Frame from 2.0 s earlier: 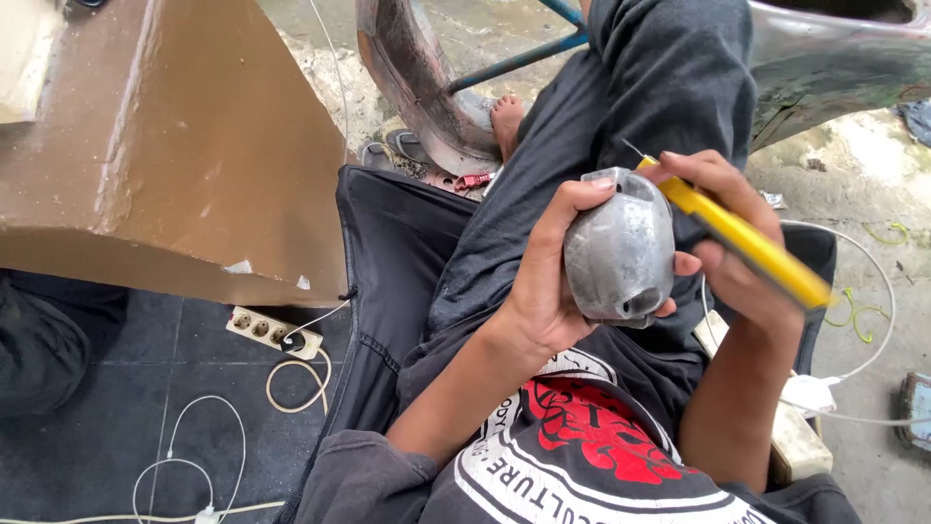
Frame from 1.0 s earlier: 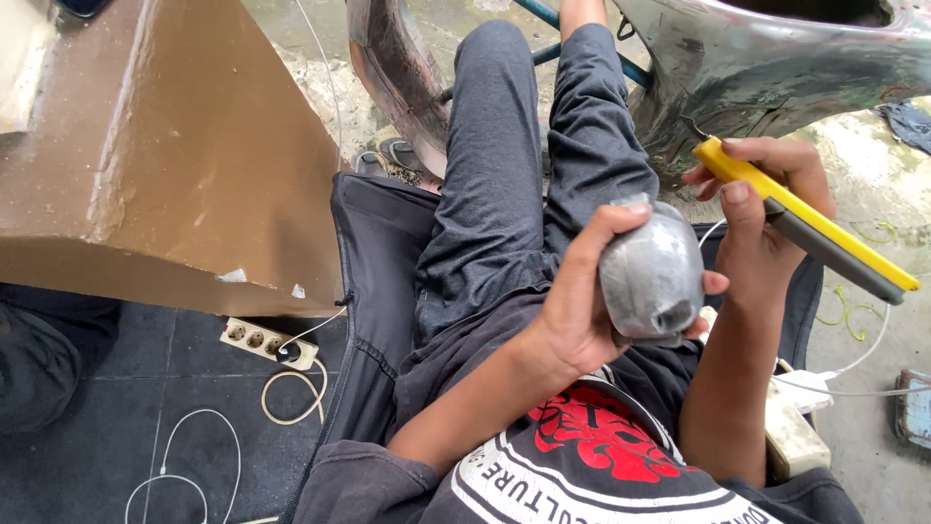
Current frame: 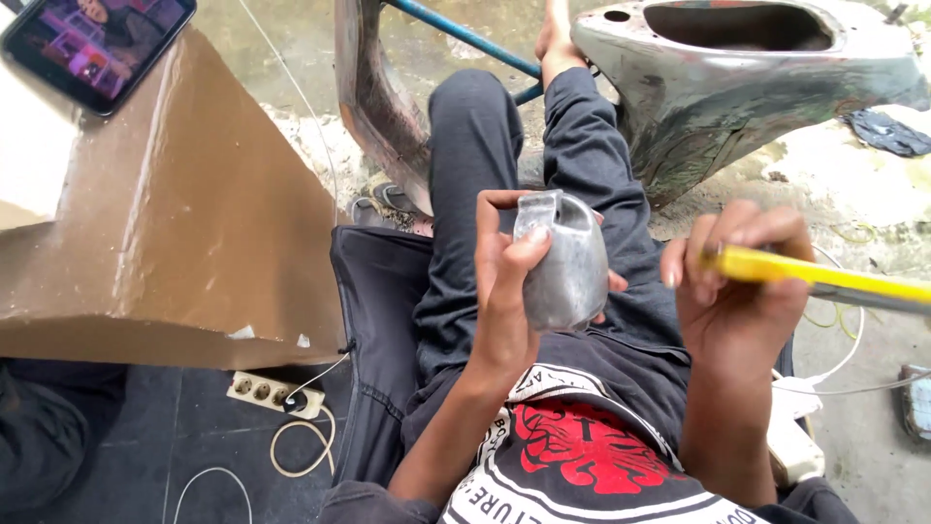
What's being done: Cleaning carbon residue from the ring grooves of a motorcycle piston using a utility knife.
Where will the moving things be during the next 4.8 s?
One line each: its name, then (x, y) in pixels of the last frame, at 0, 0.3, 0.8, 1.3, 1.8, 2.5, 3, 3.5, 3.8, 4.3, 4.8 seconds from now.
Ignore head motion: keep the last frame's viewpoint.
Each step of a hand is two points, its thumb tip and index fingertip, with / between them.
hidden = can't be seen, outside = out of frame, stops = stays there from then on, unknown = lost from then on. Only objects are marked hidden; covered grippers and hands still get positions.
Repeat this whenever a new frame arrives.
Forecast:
rounded gray metal piston part: (561, 262) (561, 266) (529, 264) (534, 286) (537, 292) (551, 297) (556, 304) (558, 307) (551, 320) (560, 329) (562, 326)
yellow utility knife: (826, 279) (805, 302) (716, 346) (714, 369) (741, 371) (754, 383) (768, 400) (762, 435) (762, 449) stops
left hand: (546, 233)/(537, 212) (516, 222)/(535, 212) (522, 267)/(492, 220) (537, 294)/(500, 237) (536, 289)/(504, 244) (542, 289)/(516, 241) (545, 304)/(519, 252) (575, 317)/(513, 262) (567, 332)/(501, 281) (581, 339)/(513, 285) (581, 337)/(513, 284)
right hand: (786, 276)/(737, 252) (768, 308)/(715, 270) (630, 313)/(643, 289) (628, 329)/(657, 306) (653, 337)/(658, 301) (646, 327)/(670, 318) (650, 349)/(668, 339) (638, 374)/(667, 361) (642, 393)/(671, 375) (655, 397)/(691, 385) (649, 391)/(689, 379)

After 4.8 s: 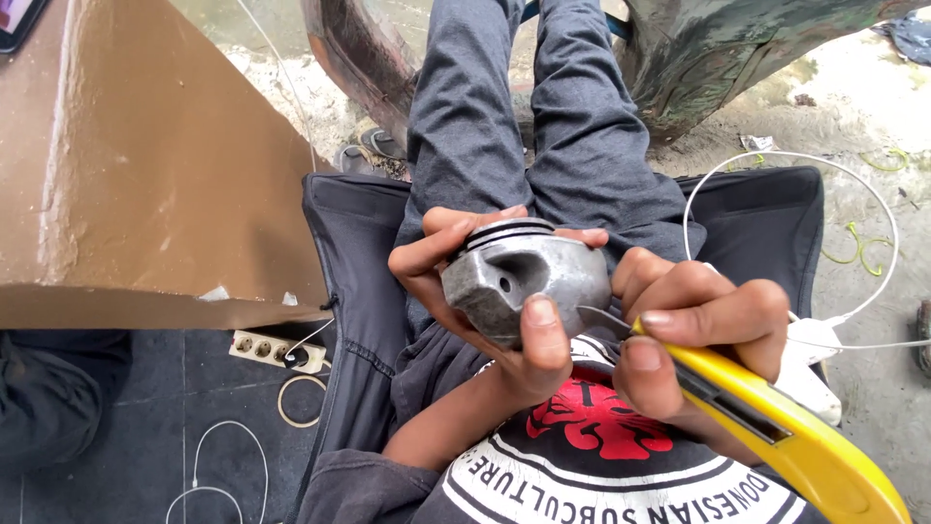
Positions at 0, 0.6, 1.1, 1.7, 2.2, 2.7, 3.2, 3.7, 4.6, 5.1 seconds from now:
yellow utility knife: (764, 422) (749, 429) (758, 420) (754, 428) (742, 421) (745, 417) (742, 416) (728, 421) (756, 412) (756, 425)
left hand: (545, 294)/(469, 231) (540, 299)/(469, 237) (537, 289)/(472, 232) (537, 294)/(476, 236) (538, 285)/(470, 228) (537, 284)/(470, 230) (537, 284)/(470, 231) (533, 274)/(466, 224) (535, 281)/(476, 223) (536, 294)/(474, 226)
right hand: (635, 351)/(682, 337) (628, 354)/(670, 341) (625, 348)/(670, 335) (624, 360)/(655, 342) (623, 342)/(667, 332) (625, 336)/(669, 330) (623, 338)/(669, 328) (604, 344)/(639, 331) (624, 333)/(668, 326) (622, 349)/(664, 334)

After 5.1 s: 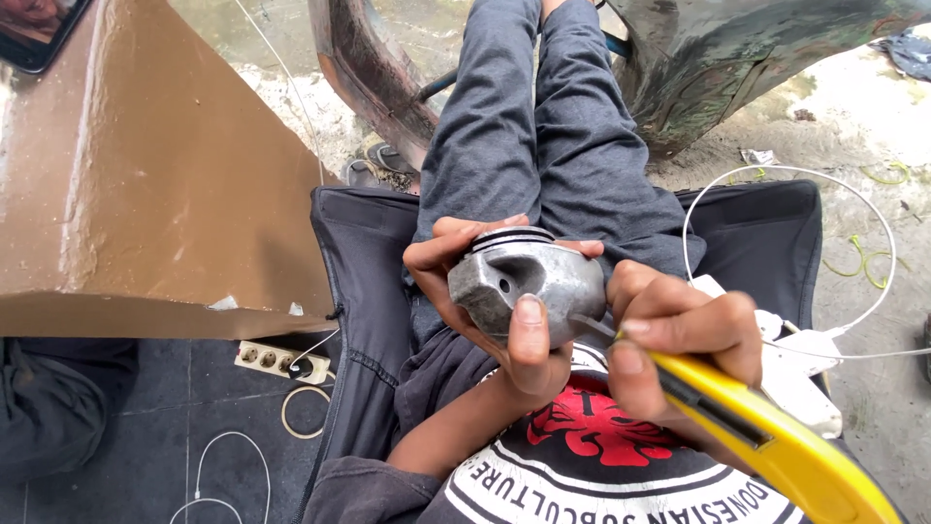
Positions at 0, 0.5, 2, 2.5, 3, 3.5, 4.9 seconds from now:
rounded gray metal piston part: (525, 287) (530, 297) (515, 258) (519, 260) (524, 267) (526, 265) (551, 269)
yellow utility knife: (749, 429) (766, 436) (702, 403) (708, 410) (722, 397) (738, 383) (787, 360)
left hand: (534, 301)/(476, 237) (529, 320)/(484, 246) (525, 234)/(498, 214) (526, 239)/(505, 220) (534, 244)/(509, 228) (542, 241)/(516, 225) (565, 238)/(543, 222)
right hand: (619, 355)/(659, 341) (627, 368)/(661, 354) (603, 334)/(642, 324) (597, 344)/(634, 328) (615, 320)/(663, 317) (628, 297)/(670, 298) (669, 278)/(706, 284)

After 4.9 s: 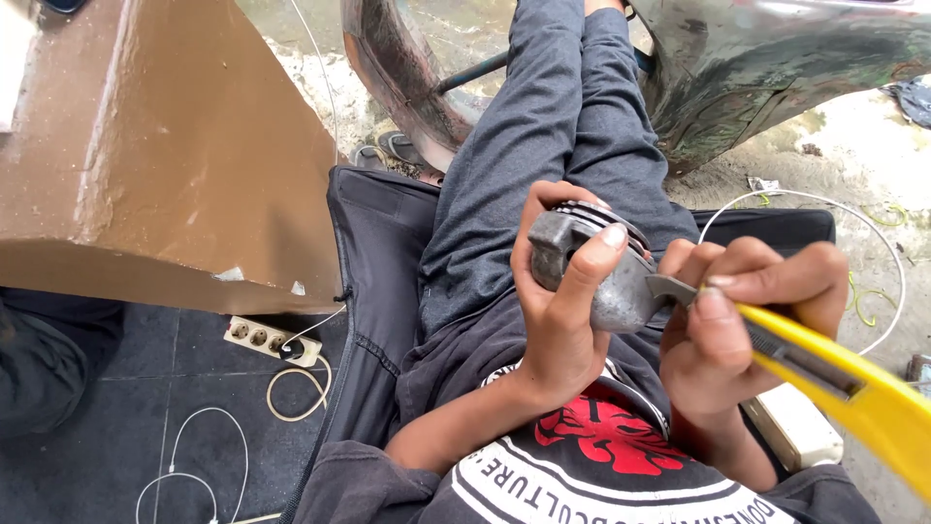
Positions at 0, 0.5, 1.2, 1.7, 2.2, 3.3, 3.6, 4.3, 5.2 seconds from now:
yellow utility knife: (832, 378) (817, 379) (833, 374) (825, 375) (813, 384) (818, 368) (822, 366) (802, 375) (808, 375)
left hand: (613, 235)/(588, 218) (600, 238)/(571, 220) (618, 242)/(587, 222) (615, 240)/(582, 221) (607, 239)/(573, 219) stops
right hand: (715, 286)/(750, 296) (692, 290)/(727, 300) (703, 284)/(737, 292) (700, 285)/(736, 294) (681, 304)/(707, 313) (688, 288)/(721, 297) (693, 281)/(727, 290) (675, 294)/(702, 308) (675, 288)/(706, 300)

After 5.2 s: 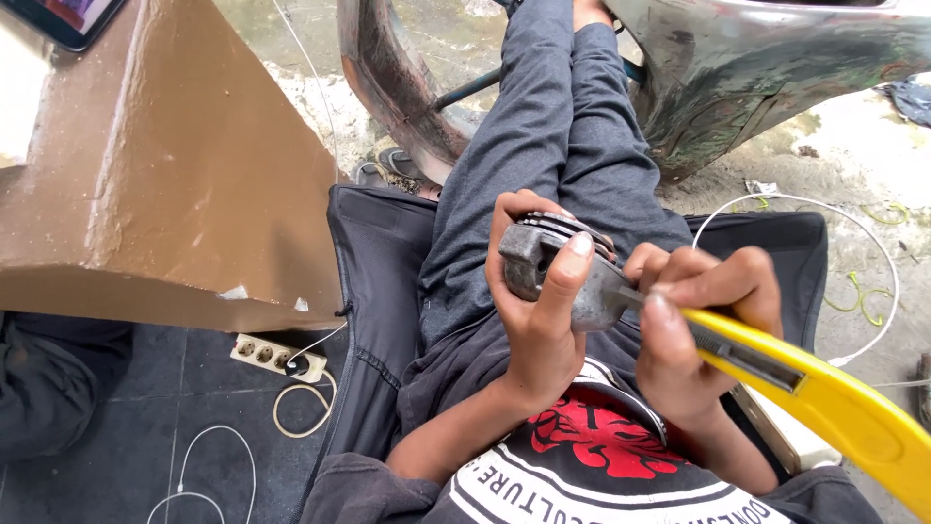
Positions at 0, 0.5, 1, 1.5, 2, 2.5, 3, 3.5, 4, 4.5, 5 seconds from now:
yellow utility knife: (786, 374) (783, 375) (782, 370) (789, 366) (795, 358) (792, 365) (785, 380) (786, 374) (788, 367) (791, 368) (795, 360)
right hand: (657, 294)/(688, 304) (655, 297)/(684, 309) (652, 292)/(682, 307) (661, 290)/(691, 302) (670, 277)/(701, 289) (669, 283)/(702, 290) (654, 301)/(684, 309) (658, 285)/(686, 297) (660, 279)/(694, 292) (666, 283)/(700, 292) (664, 282)/(693, 294)

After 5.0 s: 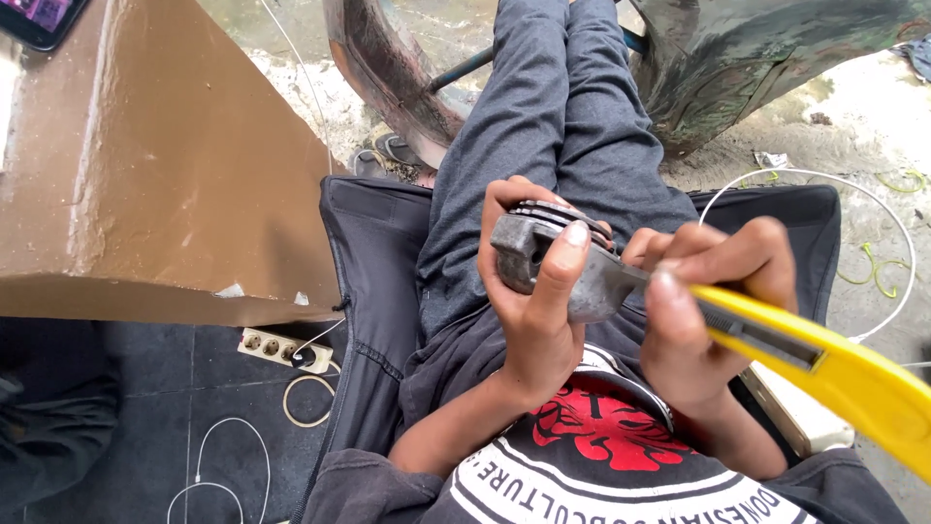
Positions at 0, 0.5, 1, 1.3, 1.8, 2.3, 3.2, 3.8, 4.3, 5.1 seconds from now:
rounded gray metal piston part: (560, 259) (556, 257) (558, 259) (558, 259) (556, 260) (552, 256) (570, 250) (572, 207) (518, 233) (541, 276)
yellow utility knife: (803, 351) (795, 357) (803, 350) (797, 355) (796, 356) (788, 366) (808, 325) (821, 244) (789, 312) (749, 408)
left hand: (575, 233)/(545, 208) (571, 233)/(545, 212) (574, 233)/(547, 216) (571, 235)/(545, 214) (573, 236)/(546, 214) (571, 229)/(541, 205) (557, 227)/(547, 200) (524, 184)/(530, 153) (467, 266)/(463, 193) (552, 314)/(519, 219)
right hand: (662, 271)/(693, 282) (655, 278)/(688, 289) (667, 266)/(706, 273) (661, 270)/(696, 281) (664, 270)/(699, 281) (652, 281)/(689, 288) (681, 248)/(715, 252) (769, 183)/(753, 157) (711, 264)/(720, 224) (634, 349)/(679, 337)

